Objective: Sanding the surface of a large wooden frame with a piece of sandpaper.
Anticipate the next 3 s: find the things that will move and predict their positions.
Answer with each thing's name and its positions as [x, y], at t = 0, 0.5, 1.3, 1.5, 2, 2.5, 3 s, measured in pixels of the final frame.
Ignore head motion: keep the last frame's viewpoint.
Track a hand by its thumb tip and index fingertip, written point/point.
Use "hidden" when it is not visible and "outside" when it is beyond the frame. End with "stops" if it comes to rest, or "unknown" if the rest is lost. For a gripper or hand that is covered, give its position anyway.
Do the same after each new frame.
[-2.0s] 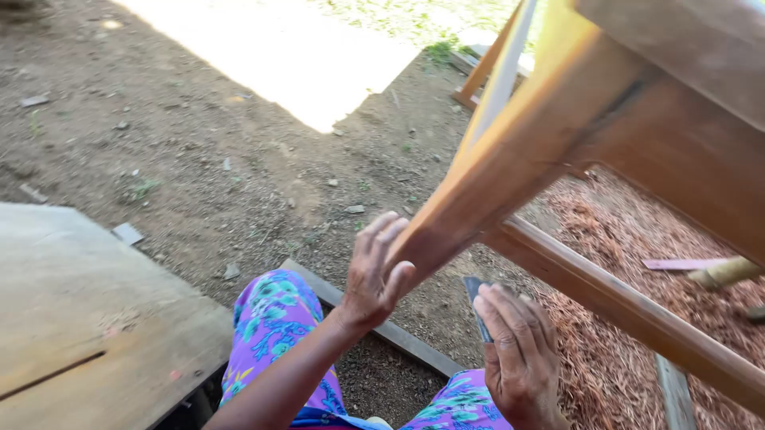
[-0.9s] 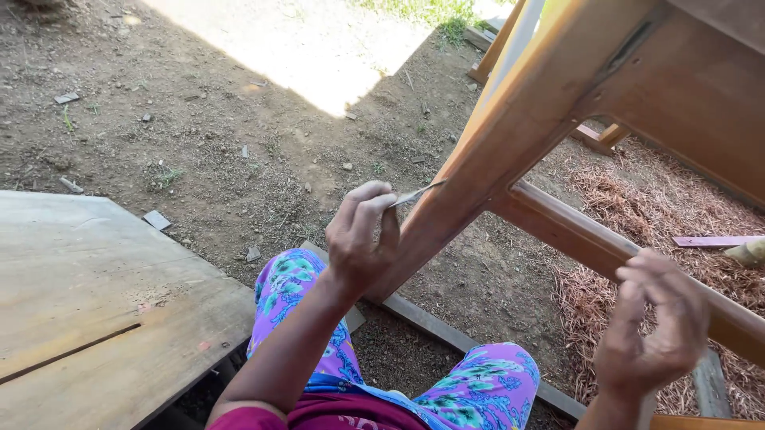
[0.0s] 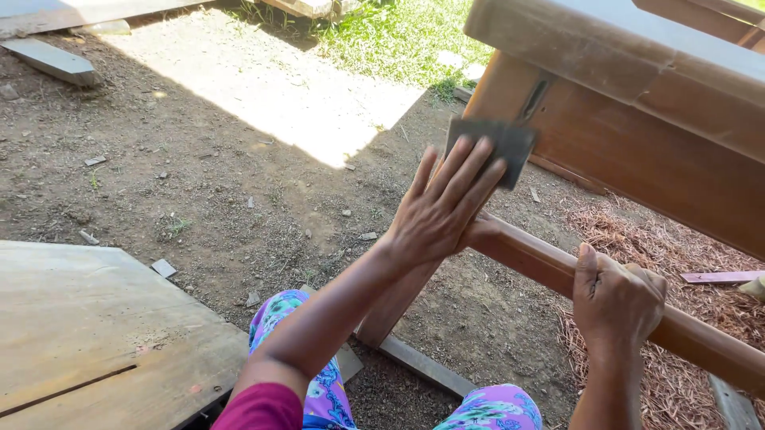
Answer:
dark grey sandpaper piece: [490, 152] [432, 225] [527, 123] [456, 205] [393, 282] [492, 151] [420, 251]
left hand: [501, 225]/[498, 162] [436, 279]/[439, 236] [532, 212]/[531, 134] [463, 267]/[461, 214] [397, 331]/[398, 287] [494, 228]/[493, 167] [425, 301]/[426, 259]
right hand: [587, 250]/[593, 265] [590, 253]/[591, 269] [600, 260]/[599, 279] [599, 263]/[597, 276] [597, 272]/[600, 278] [603, 268]/[607, 275] [602, 276]/[599, 287]

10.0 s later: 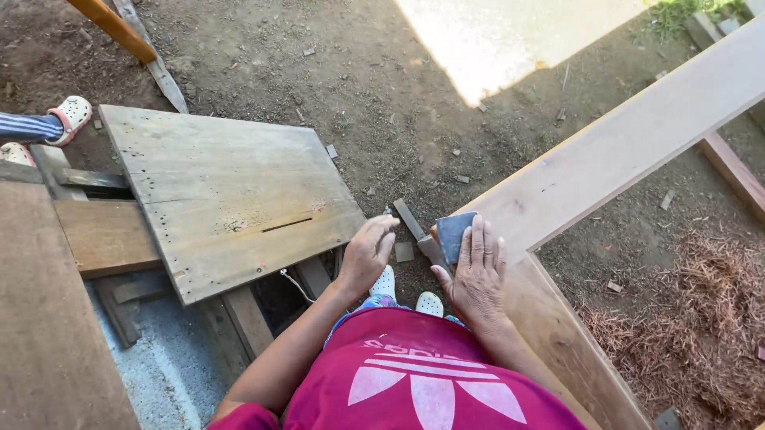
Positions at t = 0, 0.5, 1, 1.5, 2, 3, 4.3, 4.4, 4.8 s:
dark grey sandpaper piece: [459, 236] [493, 228] [546, 171] [496, 210] [610, 143] [485, 250] [533, 206] [527, 206] [490, 238]
left hand: [394, 238]/[397, 223] [402, 248]/[405, 235] [385, 265]/[385, 254] [447, 210]/[450, 208] [456, 212]/[454, 216] [456, 200]/[454, 206] [450, 217]/[447, 221] stops
right hand: [433, 267]/[471, 228] [465, 255]/[499, 212] [505, 191]/[553, 160] [471, 235]/[501, 197] [564, 153]/[614, 130] [462, 286]/[490, 237] [493, 226]/[536, 199] [488, 227]/[531, 199] [448, 247]/[483, 220]

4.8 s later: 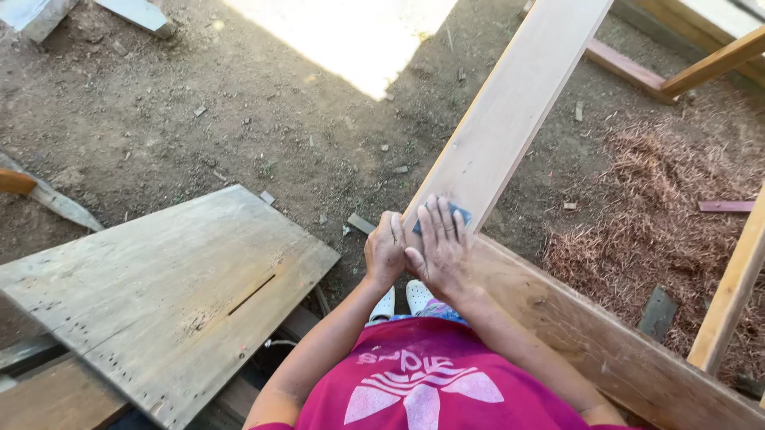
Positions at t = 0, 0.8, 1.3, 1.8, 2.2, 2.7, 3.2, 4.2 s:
dark grey sandpaper piece: [441, 221] [514, 19] [505, 47] [506, 97] [522, 78] [459, 260] [678, 377] [445, 289]
left hand: [397, 216]/[399, 219] [383, 218]/[390, 214] [385, 215]/[391, 211] [389, 214]/[394, 211] [391, 217]/[398, 215] [398, 222]/[403, 222] [397, 221]/[401, 223] [378, 236]/[382, 235]
right hand: [407, 248]/[427, 207] [483, 26]/[505, 3] [474, 63]/[497, 35] [475, 116]/[497, 83] [484, 91]/[517, 63] [427, 302]/[446, 249] [632, 362]/[684, 358] [417, 324]/[437, 272]

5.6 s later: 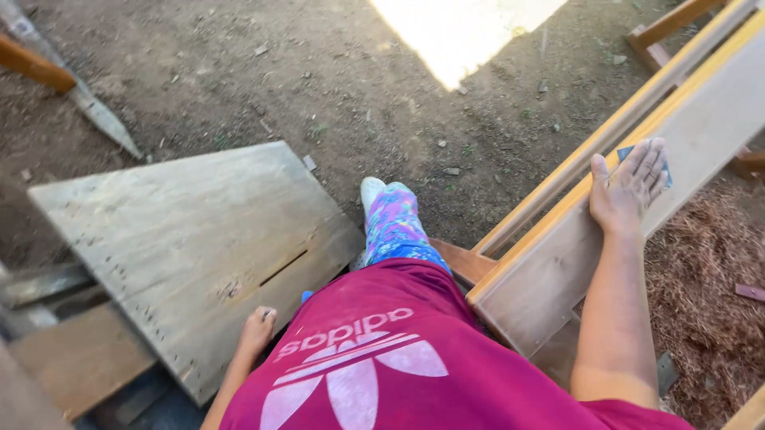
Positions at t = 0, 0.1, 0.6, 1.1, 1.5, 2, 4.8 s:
dark grey sandpaper piece: [644, 165] [651, 151] [674, 165] [647, 201] [648, 217] [557, 263] [473, 201]
left hand: [276, 308]/[274, 309] [268, 307]/[265, 308] [236, 230]/[232, 227] [237, 213]/[234, 210] [252, 177]/[251, 172] [335, 156]/[341, 147] [440, 266]/[479, 215]
right hand: [595, 157]/[652, 141] [607, 142]/[663, 128] [633, 149]/[686, 146] [617, 175]/[661, 184] [614, 193]/[657, 204] [534, 242]/[576, 248] outside/[501, 429]

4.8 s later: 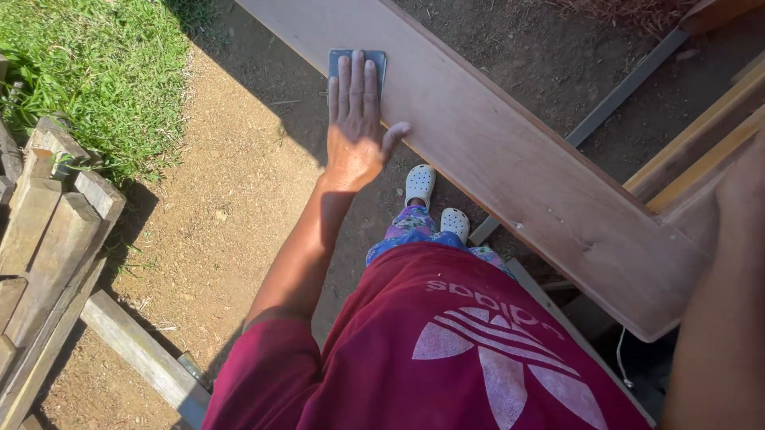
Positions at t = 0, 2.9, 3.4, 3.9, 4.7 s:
dark grey sandpaper piece: [357, 73] outside outside outside [635, 155]
left hand: [419, 137]/[379, 68] [354, 8]/outside outside [465, 32]/outside [601, 222]/[647, 160]

